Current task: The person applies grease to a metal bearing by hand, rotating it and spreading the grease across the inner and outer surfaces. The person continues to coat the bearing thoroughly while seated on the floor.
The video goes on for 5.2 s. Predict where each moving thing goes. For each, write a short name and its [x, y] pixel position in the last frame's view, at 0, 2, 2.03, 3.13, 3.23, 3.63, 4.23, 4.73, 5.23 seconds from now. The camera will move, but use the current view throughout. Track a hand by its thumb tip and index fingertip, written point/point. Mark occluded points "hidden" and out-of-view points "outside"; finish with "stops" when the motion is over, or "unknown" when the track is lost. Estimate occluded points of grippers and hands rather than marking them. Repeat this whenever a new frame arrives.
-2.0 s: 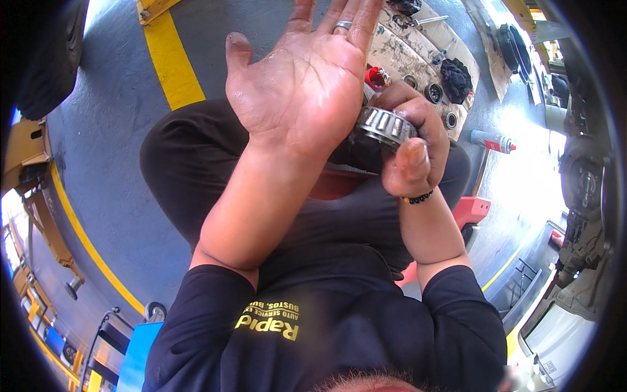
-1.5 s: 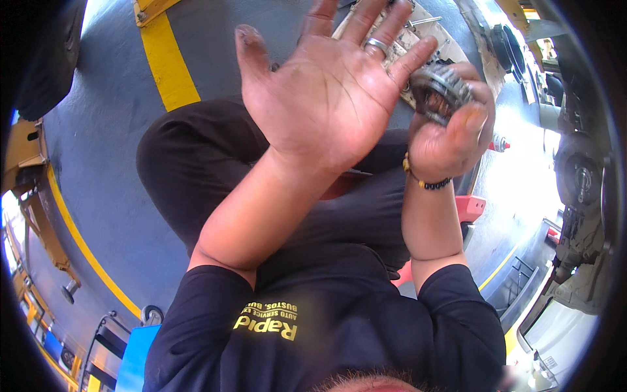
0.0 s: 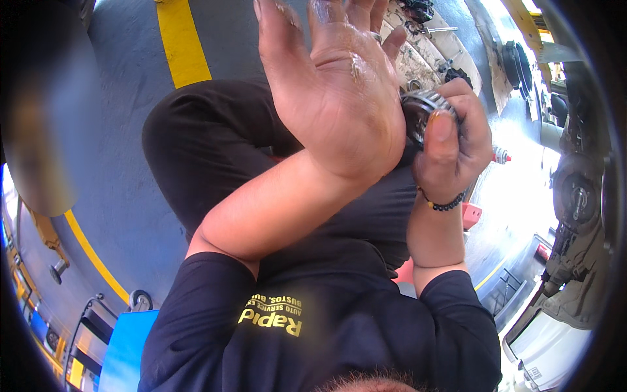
metal tapered roller bearing: [427, 116] [381, 39] [382, 38] outside outside outside outside [451, 35] [448, 68]
left hand: [237, 17]/outside [368, 33]/[373, 38] [369, 33]/[373, 37] [359, 3]/[377, 4] outside outside outside [430, 23]/[435, 22] [436, 32]/[428, 32]
right hand: [428, 115]/[434, 113] [391, 94]/[383, 91] [391, 94]/[383, 90] [425, 80]/[391, 50] [386, 81]/[379, 49] [364, 135]/[386, 90] [505, 114]/[455, 54] [496, 61]/[478, 34] [481, 66]/[455, 50]

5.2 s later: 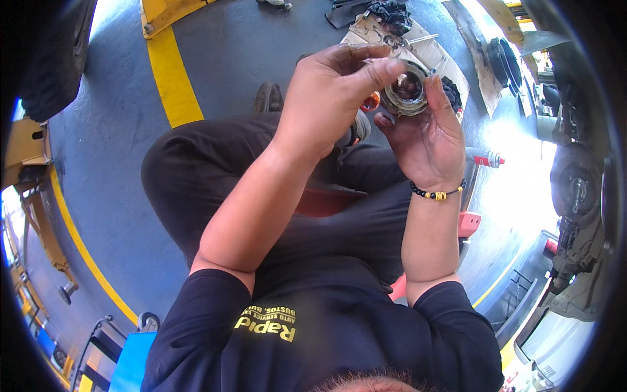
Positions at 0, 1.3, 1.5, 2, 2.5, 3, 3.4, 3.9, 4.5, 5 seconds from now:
metal tapered roller bearing: [406, 88] [371, 135] [407, 113] [379, 122] [389, 124] [385, 161] [378, 138] [395, 126] [388, 145] [384, 141]
left hand: [385, 55]/[385, 54] [248, 50]/[332, 14] [252, 49]/[334, 10] [244, 48]/[331, 8] [244, 50]/[329, 10] [250, 48]/[336, 12] [256, 49]/[342, 15] [265, 49]/[351, 18] [268, 47]/[354, 17] [266, 45]/[349, 15]
right hand: [441, 78]/[412, 67] [363, 157]/[395, 117] [428, 126]/[421, 100] [358, 143]/[400, 120] [366, 162]/[404, 128] [361, 187]/[404, 149] [351, 170]/[400, 146] [374, 156]/[420, 141] [361, 200]/[416, 152] [356, 192]/[408, 156]

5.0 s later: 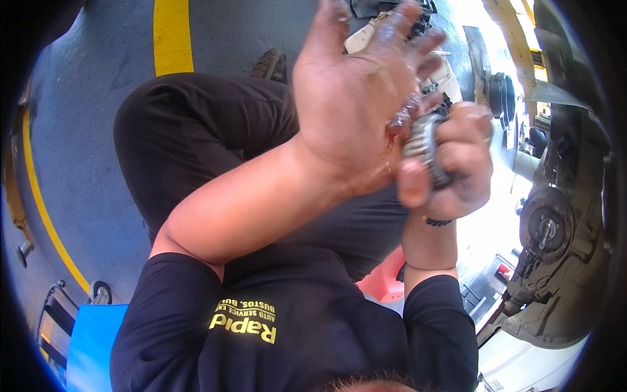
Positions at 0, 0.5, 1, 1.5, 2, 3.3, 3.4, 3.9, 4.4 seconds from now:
metal tapered roller bearing: [426, 149] [428, 122] [430, 143] [430, 97] [428, 109] [449, 136] [414, 148] [446, 140] [431, 171]
left hand: [323, 6]/[420, 14] [259, 5]/outside outside outside outside/[406, 11] [310, 2]/[408, 12] [305, 2]/[402, 10] outside/[415, 11] [333, 6]/[432, 21]
right hand: [389, 194]/[440, 168] [480, 116]/[455, 91] [473, 127]/[439, 113] [481, 99]/[457, 79] [469, 95]/[443, 92] [456, 179]/[449, 145] [428, 190]/[434, 149] [418, 210]/[442, 160] [396, 253]/[435, 178]

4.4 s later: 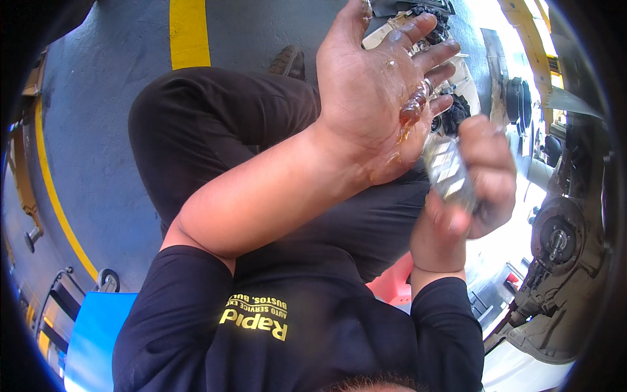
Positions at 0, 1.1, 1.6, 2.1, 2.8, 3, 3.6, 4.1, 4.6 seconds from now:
metal tapered roller bearing: [449, 173] [457, 145] [444, 122] [456, 95] [465, 114] [445, 119] [434, 128] [461, 131] [469, 162]
left hand: [354, 3]/[453, 21] [338, 4]/[426, 15] outside/[413, 15] outside/[428, 18] outside/[435, 13] outside/[437, 14] outside/[440, 20] [351, 6]/[446, 32] [356, 11]/[448, 34]
right hand: [410, 254]/[453, 181] [508, 166]/[471, 129] [486, 116]/[455, 94] [503, 103]/[465, 85] [520, 125]/[484, 92] [497, 120]/[465, 98] [436, 154]/[451, 148] [453, 169]/[467, 160] [439, 211]/[466, 180]

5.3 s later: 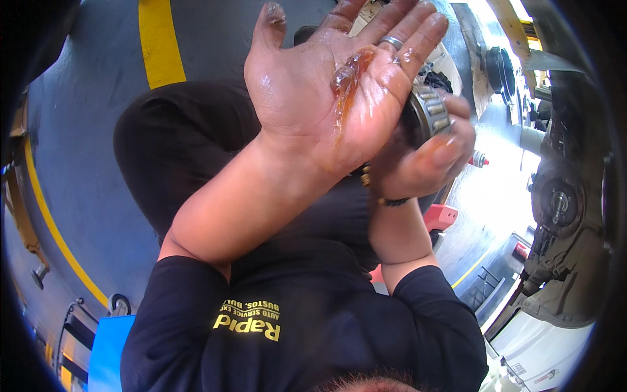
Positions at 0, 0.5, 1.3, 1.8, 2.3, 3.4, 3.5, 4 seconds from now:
metal tapered roller bearing: [427, 116] [412, 127] [402, 126] [381, 85] [428, 69] [387, 54] [386, 58] [386, 105]
left hand: outside [271, 14]/outside [191, 18]/outside [199, 22]/outside [208, 4]/outside outside outside outside
right hand: [441, 158]/[436, 123] [452, 126]/[427, 111] [455, 116]/[412, 106] [414, 68]/[384, 65] [479, 55]/[432, 53] [427, 53]/[401, 39] [406, 51]/[412, 47] [389, 122]/[406, 102]

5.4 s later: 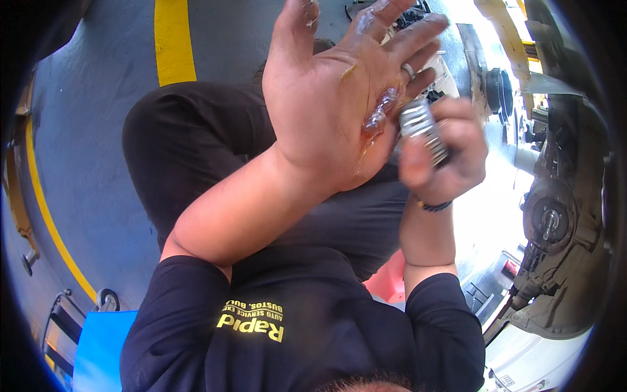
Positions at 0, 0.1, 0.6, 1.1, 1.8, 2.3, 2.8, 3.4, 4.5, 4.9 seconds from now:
metal tapered roller bearing: [422, 131] [386, 182] [451, 130] [393, 153] [431, 142] [395, 173] [457, 149] [391, 188] [428, 139] [420, 147]
left hand: [286, 8]/[398, 5] [287, 7]/[399, 6] [291, 12]/[399, 10] [265, 29]/[370, 8] [285, 19]/outside [295, 20]/[398, 9] [301, 19]/[400, 14] [264, 32]/outside [238, 34]/outside [224, 23]/outside
right hand: [389, 157]/[429, 147] [371, 191]/[418, 175] [433, 164]/[455, 148] [382, 165]/[413, 161] [418, 159]/[441, 150] [373, 195]/[422, 179] [457, 187]/[459, 155] [376, 201]/[414, 182] [469, 136]/[432, 121] [458, 128]/[420, 117]

